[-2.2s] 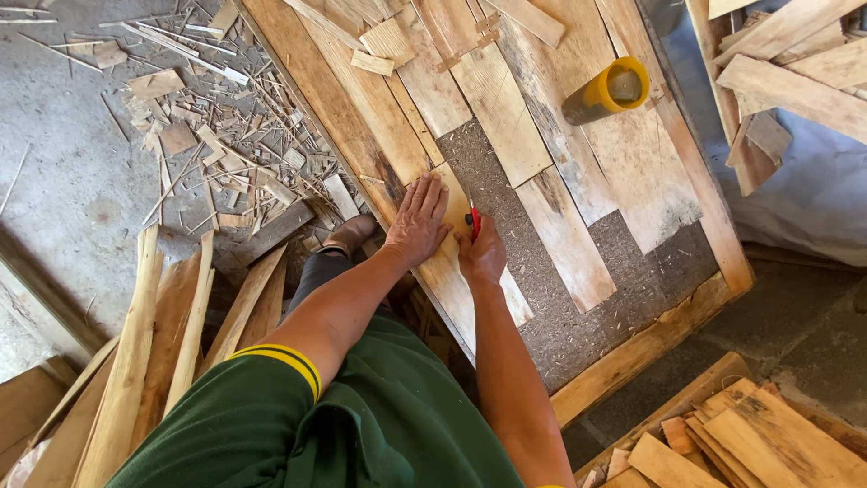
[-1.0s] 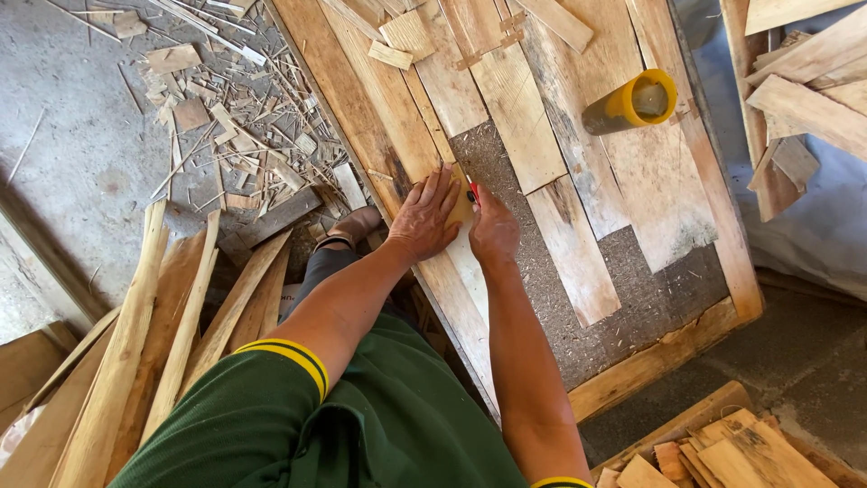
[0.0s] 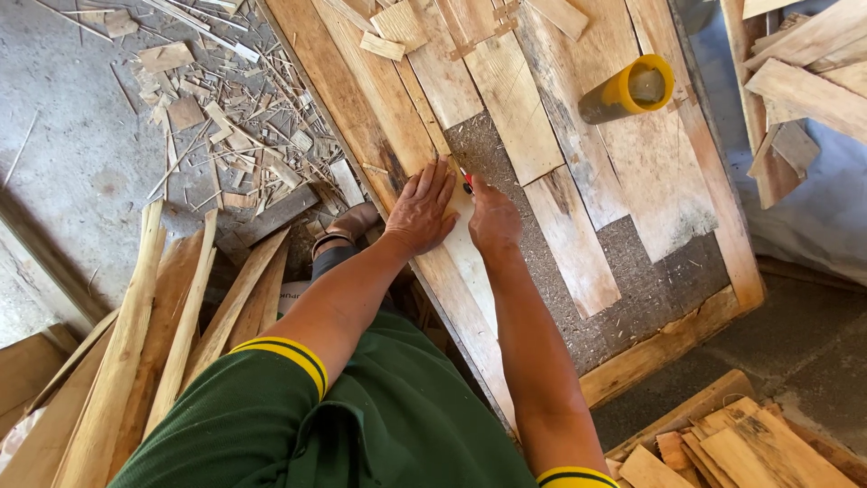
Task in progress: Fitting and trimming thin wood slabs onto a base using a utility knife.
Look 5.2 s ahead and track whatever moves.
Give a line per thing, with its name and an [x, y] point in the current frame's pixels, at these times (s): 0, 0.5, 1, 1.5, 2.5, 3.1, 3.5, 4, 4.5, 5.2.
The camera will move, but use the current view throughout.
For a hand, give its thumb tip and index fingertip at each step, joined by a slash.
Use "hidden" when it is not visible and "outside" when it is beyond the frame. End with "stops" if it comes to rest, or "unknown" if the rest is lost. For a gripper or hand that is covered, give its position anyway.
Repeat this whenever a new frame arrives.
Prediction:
red utility knife: [467, 183] [472, 193] [479, 208] [488, 222] [527, 297] [492, 211] [508, 209] [512, 274] [381, 183] [487, 436]
left hand: [458, 217]/[451, 172] [459, 215]/[450, 171] [459, 216]/[450, 171] [459, 214]/[450, 170] [456, 215]/[448, 170] [452, 219]/[444, 173] [449, 217]/[443, 172] [437, 212]/[438, 172] [316, 141]/[321, 147] [423, 257]/[408, 248]
right hand: [476, 202]/[476, 180] [483, 213]/[483, 189] [488, 228]/[485, 205] [502, 247]/[495, 224] [545, 321]/[531, 295] [478, 214]/[492, 224] [496, 217]/[503, 217] [496, 263]/[499, 264] [360, 195]/[363, 190] [487, 413]/[488, 402]

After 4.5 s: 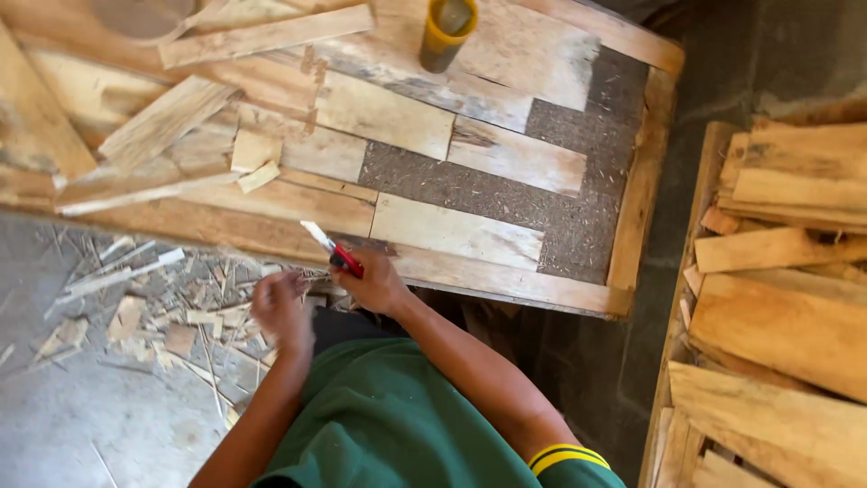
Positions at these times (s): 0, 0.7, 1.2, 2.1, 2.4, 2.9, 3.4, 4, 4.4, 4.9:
red utility knife: [340, 256] [597, 331] [693, 445] [686, 464] [694, 446] [683, 353] [604, 279] [668, 251] [592, 274] [583, 251]
long thin pale wood slab: [775, 427] [775, 427] [775, 427] [764, 373] [716, 265] [555, 184] [475, 105] [505, 162] [479, 221] [493, 190]
left hand: [278, 275]/[285, 274] [423, 266]/[408, 271] [681, 350]/[682, 337] [824, 376]/[823, 372] [805, 323]/[805, 314] [595, 221]/[586, 217] [527, 181]/[524, 179] [504, 137]/[489, 135] [473, 190]/[463, 192] [359, 148]/[370, 138]
right hand: [336, 279]/[336, 272] [579, 316]/[573, 308] [693, 422]/[691, 413] [685, 438]/[683, 432] [697, 422]/[703, 418] [673, 324]/[679, 318] [584, 260]/[583, 259] [649, 221]/[684, 217] [581, 255]/[578, 262] [582, 232]/[574, 238]

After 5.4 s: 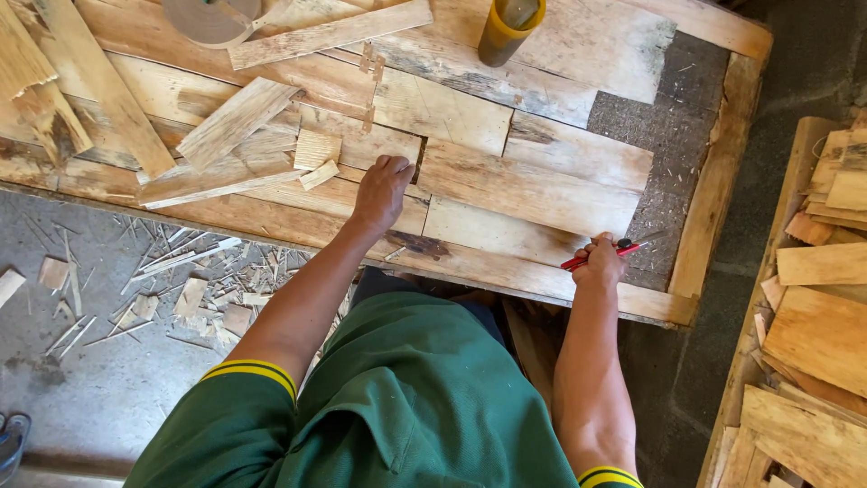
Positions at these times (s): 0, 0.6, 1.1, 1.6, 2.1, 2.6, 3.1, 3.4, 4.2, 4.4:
red utility knife: [614, 248] [609, 250] [608, 242] [607, 240] [606, 241] [606, 239] [607, 239] [607, 240] [632, 244] [632, 231]
left hand: [401, 185]/[412, 169] [412, 189]/[414, 173] [415, 190]/[413, 174] [414, 189]/[413, 171] [415, 189]/[414, 169] [410, 179]/[409, 173] [407, 185]/[407, 185] [405, 183]/[405, 182] [421, 185]/[416, 181] [487, 213]/[483, 194]
right hand: [607, 232]/[601, 237] [597, 233]/[593, 239] [593, 225]/[591, 234] [588, 226]/[589, 235] [586, 226]/[585, 237] [585, 226]/[584, 236] [586, 225]/[585, 235] [587, 227]/[585, 236] [624, 238]/[622, 242] [629, 237]/[632, 228]

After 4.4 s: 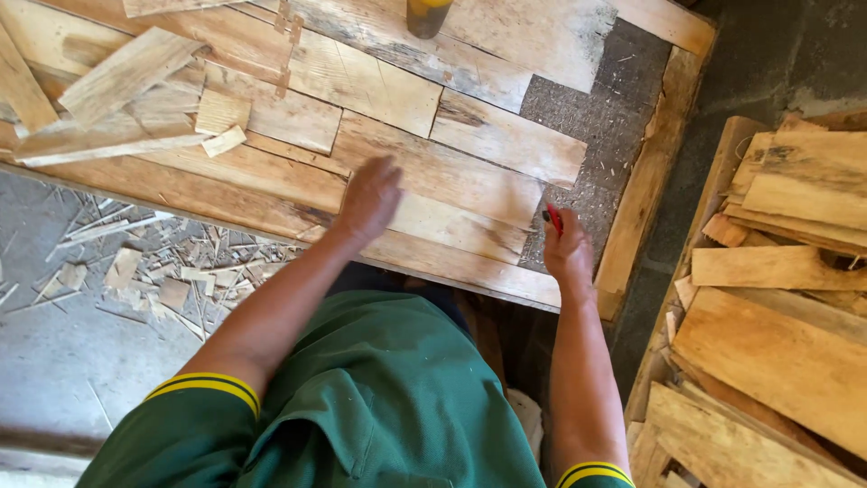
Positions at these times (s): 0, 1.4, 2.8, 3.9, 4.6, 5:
red utility knife: [553, 217] [539, 186] [562, 197] [558, 212] [552, 215] [551, 218]
left hand: [403, 191]/[400, 170] [496, 241]/[503, 201] [491, 240]/[497, 201] [326, 174]/[330, 168] [330, 165]/[333, 158] [333, 165]/[329, 152]
right hand: [549, 224]/[554, 214] [563, 194]/[552, 190] [596, 207]/[574, 200] [543, 222]/[548, 219] [535, 221]/[540, 216] [532, 229]/[538, 225]

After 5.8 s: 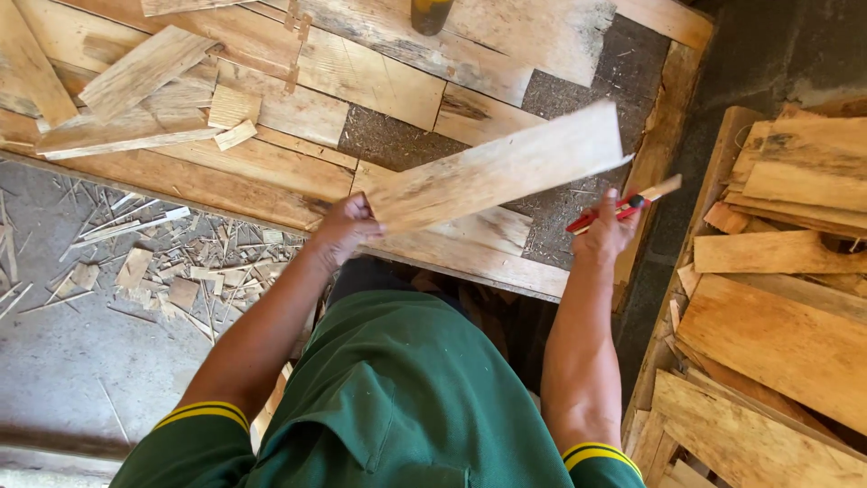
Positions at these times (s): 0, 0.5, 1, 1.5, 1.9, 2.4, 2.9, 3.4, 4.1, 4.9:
red utility knife: [629, 206] [560, 214] [579, 217] [593, 182] [576, 189] [582, 186] [585, 139] [576, 129] [568, 133] [565, 149]
long thin pale wood slab: [497, 168] [515, 179] [491, 200] [529, 192] [540, 182] [547, 181] [549, 179] [543, 175] stops
left hand: [383, 224]/[381, 210] [410, 215]/[412, 195] [393, 224]/[396, 208] [453, 264]/[450, 266] [491, 267]/[485, 274] [495, 279]/[472, 276] [512, 247]/[528, 227] [507, 243]/[522, 222] [501, 241]/[520, 220] [498, 241]/[520, 220]
right hand: [610, 192]/[623, 189] [547, 201]/[551, 203] [568, 206]/[571, 206] [573, 181]/[578, 184] [557, 193]/[563, 190] [568, 192]/[570, 191] [581, 158]/[596, 132] [575, 151]/[585, 129] [569, 160]/[581, 130] [562, 178]/[571, 147]

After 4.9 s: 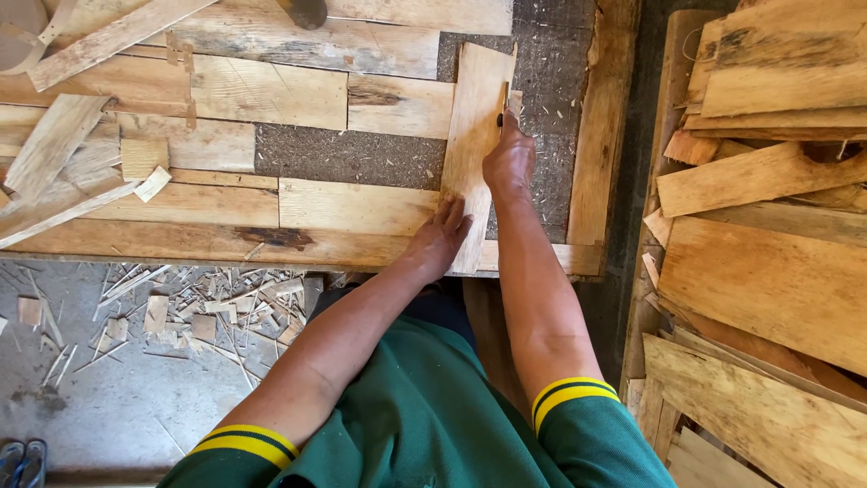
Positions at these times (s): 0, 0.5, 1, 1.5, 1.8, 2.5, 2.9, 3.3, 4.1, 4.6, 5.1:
red utility knife: [504, 117] [503, 121] [496, 144] [491, 168] [486, 183] [482, 214] [478, 230] [475, 252] [471, 283] [472, 301] [499, 203]
left hand: [447, 243]/[469, 213] [443, 248]/[470, 211] [445, 246]/[467, 213] [441, 249]/[466, 214] [439, 254]/[465, 218] [436, 260]/[465, 219] [433, 271]/[464, 221] [429, 276]/[462, 222] [428, 268]/[461, 218] [433, 261]/[463, 217] [435, 267]/[463, 215]
right hand: [509, 153]/[513, 112] [510, 158]/[514, 116] [505, 179]/[507, 140] [492, 204]/[500, 164] [480, 217]/[495, 177] [482, 242]/[487, 211] [480, 261]/[485, 228] [478, 285]/[481, 249] [471, 318]/[474, 281] [471, 335]/[474, 302] [501, 226]/[502, 195]

